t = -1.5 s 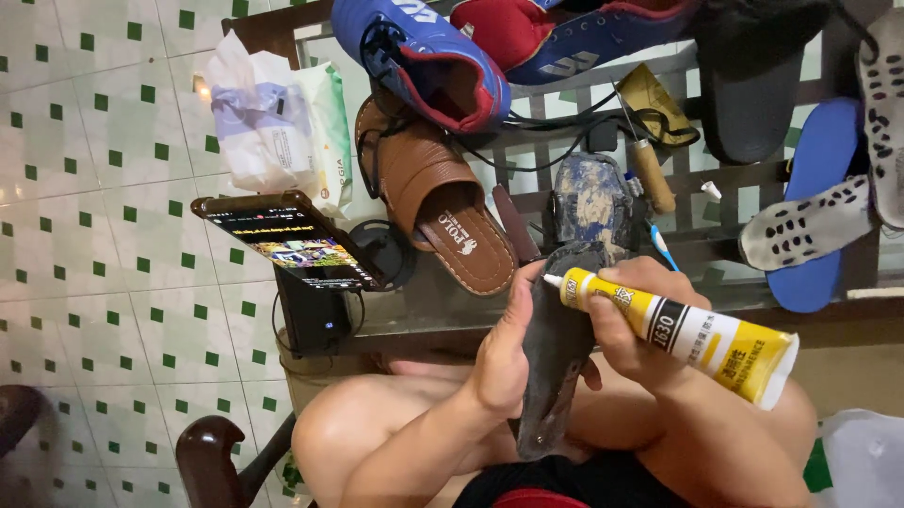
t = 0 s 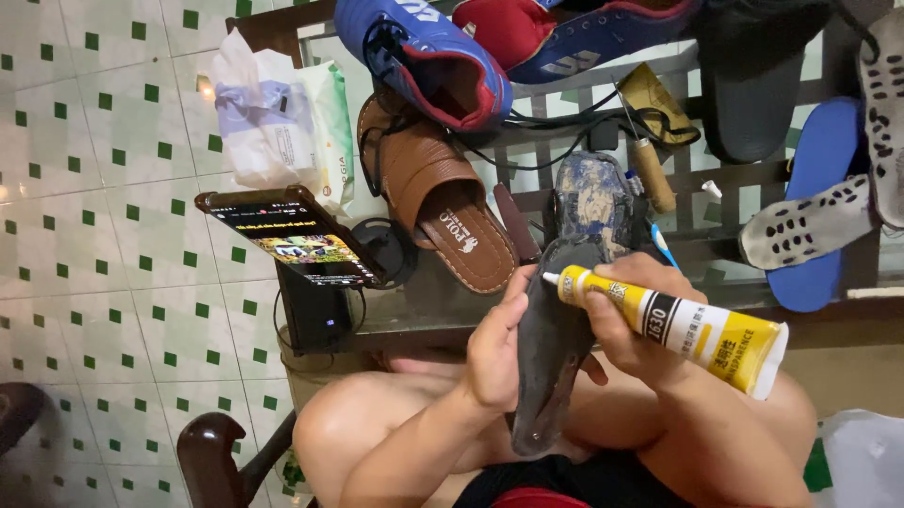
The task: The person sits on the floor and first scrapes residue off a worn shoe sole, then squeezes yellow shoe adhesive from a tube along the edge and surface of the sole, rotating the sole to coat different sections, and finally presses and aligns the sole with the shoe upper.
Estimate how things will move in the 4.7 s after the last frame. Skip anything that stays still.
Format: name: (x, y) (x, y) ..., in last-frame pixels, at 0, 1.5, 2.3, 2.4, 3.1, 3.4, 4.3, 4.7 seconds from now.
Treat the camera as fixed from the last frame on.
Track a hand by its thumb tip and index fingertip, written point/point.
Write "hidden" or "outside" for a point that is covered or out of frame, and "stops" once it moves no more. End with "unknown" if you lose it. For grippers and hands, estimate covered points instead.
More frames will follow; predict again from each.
dark gray shoe sole with metal shank: (554, 343) (556, 340) (558, 338) (557, 338) (563, 321) (579, 294) (585, 298) (578, 302)
yellow and white adhesive tube: (674, 323) (687, 311) (683, 320) (692, 298) (675, 312) (707, 311) (735, 299) (716, 307)
left hand: (516, 292)/(563, 266) (514, 283)/(560, 271) (518, 279)/(564, 271) (514, 282)/(561, 276) (519, 272)/(555, 261) (559, 366)/(580, 255) (539, 306)/(597, 253) (536, 295)/(596, 255)
right hand: (595, 291)/(622, 271) (604, 284)/(632, 262) (609, 286)/(642, 265) (616, 275)/(647, 255) (605, 283)/(632, 261) (635, 278)/(664, 259) (660, 267)/(693, 245) (642, 271)/(672, 249)

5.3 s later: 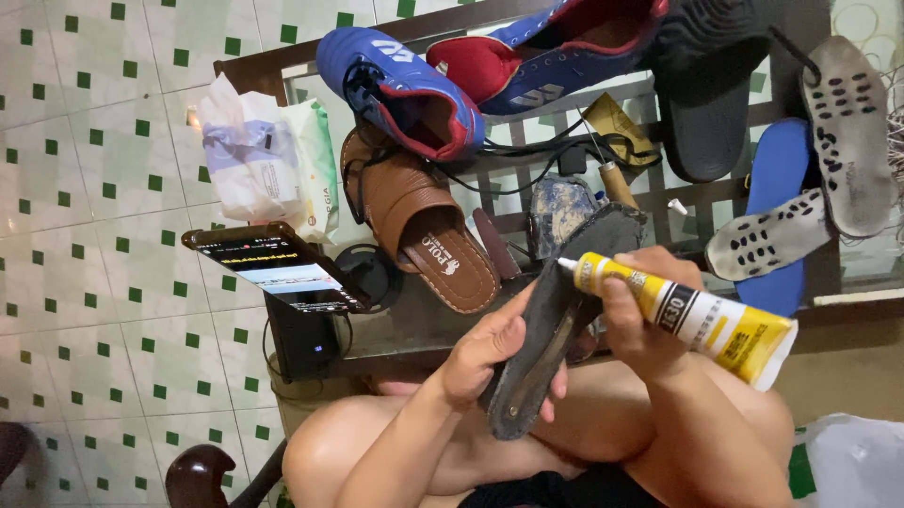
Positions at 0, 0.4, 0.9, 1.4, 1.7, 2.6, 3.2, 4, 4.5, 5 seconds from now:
yellow and white adhesive tube: (682, 312) (694, 301) (698, 310) (671, 325) (669, 327) (661, 329) (658, 326) (662, 326) (665, 323) (655, 330)
left hand: (510, 313)/(565, 270) (512, 316)/(567, 270) (516, 317)/(567, 271) (514, 315)/(561, 272) (514, 315)/(562, 272) (501, 322)/(559, 285) stops
right hand: (618, 280)/(645, 260) (622, 271)/(650, 250) (628, 278)/(660, 260) (606, 291)/(632, 272) (600, 291)/(628, 268) (585, 299)/(609, 278) (582, 304)/(598, 282) (583, 304)/(597, 283) (588, 300)/(603, 276) (577, 304)/(592, 284)

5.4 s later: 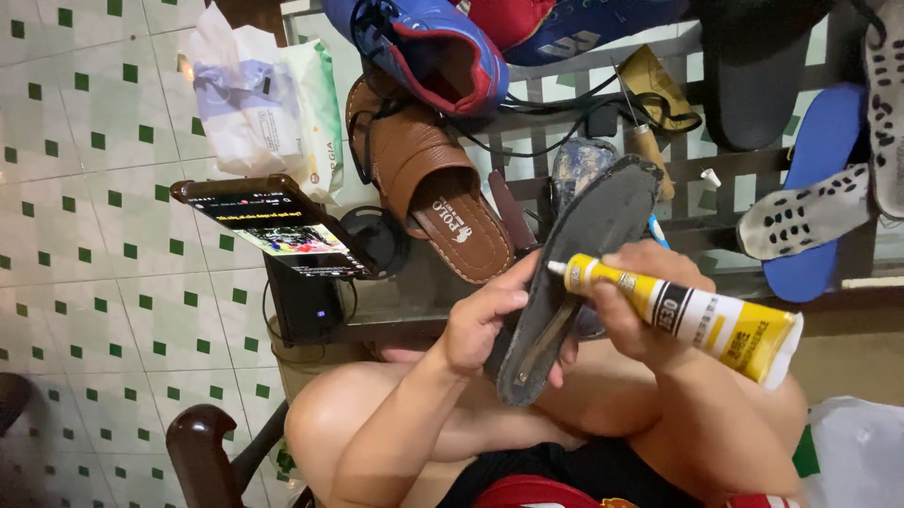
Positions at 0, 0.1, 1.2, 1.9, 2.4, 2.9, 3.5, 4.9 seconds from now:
dark gray shoe sole with metal shank: (565, 279) (566, 276) (568, 274) (565, 267) (566, 263) (565, 263) (566, 260) (562, 231)
yellow and white adhesive tube: (681, 312) (666, 334) (667, 322) (649, 346) (646, 336) (651, 326) (640, 345) (618, 345)
left hand: (517, 293)/(574, 250) (517, 291)/(574, 250) (519, 288)/(576, 251) (513, 281)/(564, 239) (515, 277)/(565, 236) (516, 276)/(566, 232) (514, 282)/(562, 233) (517, 272)/(561, 217)
right hand: (592, 293)/(608, 272) (586, 304)/(596, 288) (589, 295)/(607, 272) (566, 317)/(580, 305) (563, 317)/(569, 310) (571, 303)/(580, 294) (563, 316)/(572, 301) (545, 328)/(549, 312)

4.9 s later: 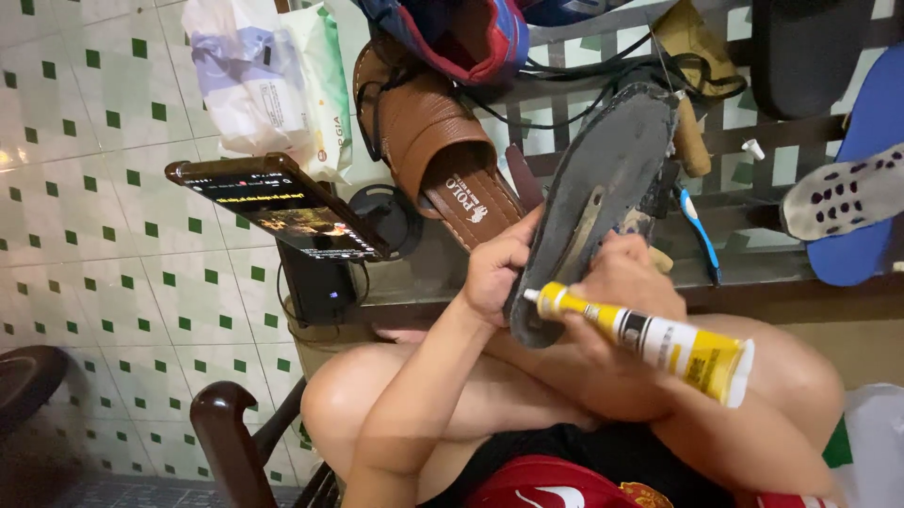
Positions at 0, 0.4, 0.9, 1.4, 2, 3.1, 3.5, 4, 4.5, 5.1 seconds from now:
dark gray shoe sole with metal shank: (583, 212) (581, 209) (572, 203) (569, 198) (571, 196) (581, 202) (578, 201) (559, 191) (552, 189) (547, 186)
yellow and white adhesive tube: (643, 336) (638, 336) (627, 351) (630, 349) (630, 341) (653, 309) (650, 315) (636, 333) stops
left hand: (533, 255)/(582, 196) (531, 251)/(584, 192) (532, 243)/(582, 191) (527, 239)/(577, 184) (527, 241)/(582, 182) (537, 248)/(587, 190) (532, 248)/(585, 189) (521, 232)/(565, 172) (516, 227)/(562, 173) (520, 222)/(561, 171)
right hand: (563, 316)/(567, 299) (561, 316)/(564, 299) (550, 328)/(563, 310) (552, 327)/(562, 312) (552, 319)/(561, 304) (571, 283)/(580, 271) (572, 294)/(575, 284) (561, 319)/(568, 300) stops

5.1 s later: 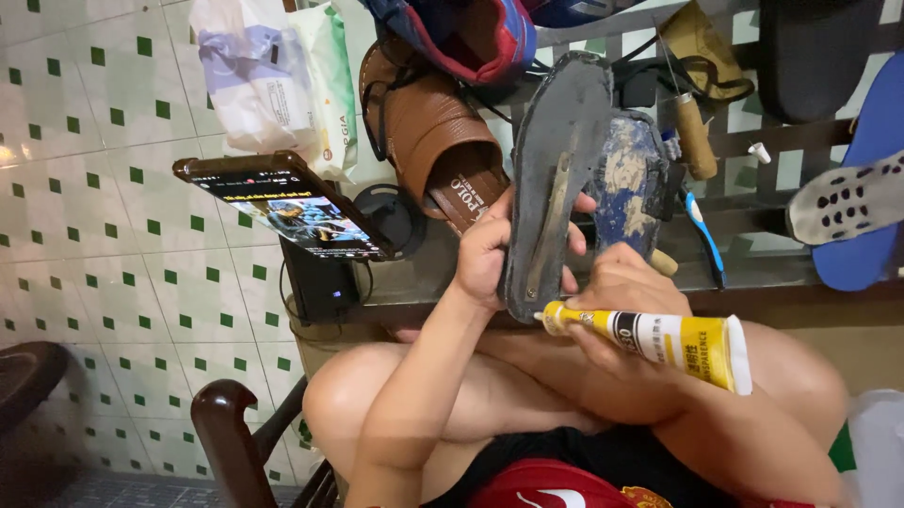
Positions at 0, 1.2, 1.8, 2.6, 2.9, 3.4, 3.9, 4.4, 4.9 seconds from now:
dark gray shoe sole with metal shank: (552, 186) (560, 188) (554, 186) (541, 179) (536, 176) (511, 164) (503, 164) (509, 167) (522, 170)
yellow and white adhesive tube: (643, 336) (634, 332) (641, 336) (660, 324) (649, 334) (664, 322) (663, 334) (668, 332) (675, 305)
left hand: (524, 222)/(566, 171) (537, 219)/(570, 177) (531, 216)/(564, 172) (521, 212)/(554, 162) (516, 208)/(544, 160) (499, 204)/(528, 158) (494, 208)/(518, 155) (501, 207)/(527, 158) (511, 213)/(541, 166)
right hand: (565, 323)/(572, 304) (556, 321)/(566, 302) (563, 325)/(571, 305) (580, 309)/(592, 290) (572, 316)/(586, 295) (585, 310)/(593, 293) (590, 314)/(594, 294) (590, 305)/(597, 291) (595, 291)/(596, 283)

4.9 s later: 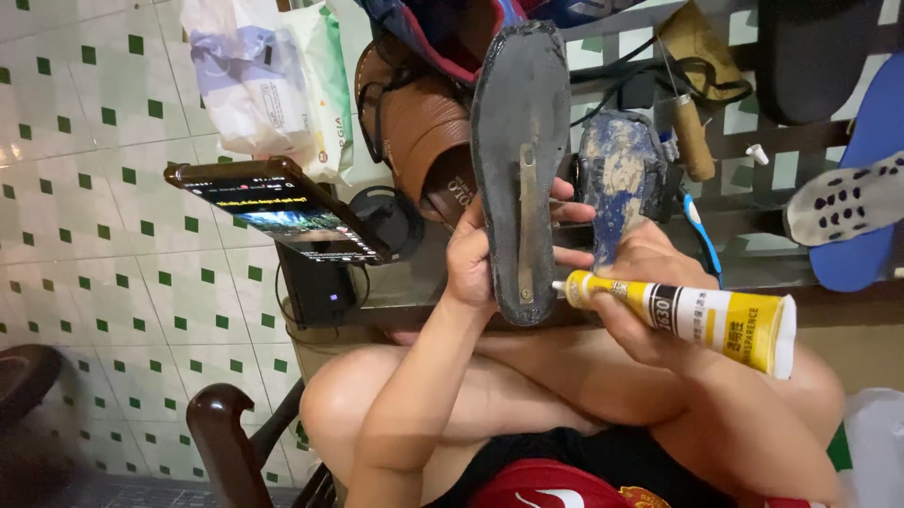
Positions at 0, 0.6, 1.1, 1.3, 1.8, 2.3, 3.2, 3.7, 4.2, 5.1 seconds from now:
dark gray shoe sole with metal shank: (521, 174) (519, 174) (519, 173) (523, 177) (535, 179) (519, 173) (512, 170) (516, 172) (524, 175) (547, 187)
yellow and white adhesive tube: (675, 310) (676, 314) (679, 301) (677, 309) (683, 293) (680, 309) (671, 321) (674, 319) (682, 296) (689, 296)
left hand: (510, 217)/(541, 170) (507, 214)/(540, 170) (507, 214)/(540, 170) (512, 216)/(546, 172) (520, 221)/(555, 177) (507, 215)/(541, 167) (504, 213)/(534, 167) (507, 212)/(541, 169) (512, 215)/(546, 171) (533, 225)/(573, 186)
right hand: (595, 296)/(596, 288) (600, 302)/(610, 281) (601, 289)/(611, 268) (602, 293)/(610, 271) (607, 284)/(618, 263) (600, 304)/(612, 279) (589, 315)/(597, 289) (597, 306)/(607, 281) (607, 290)/(616, 265) (609, 280)/(625, 261)

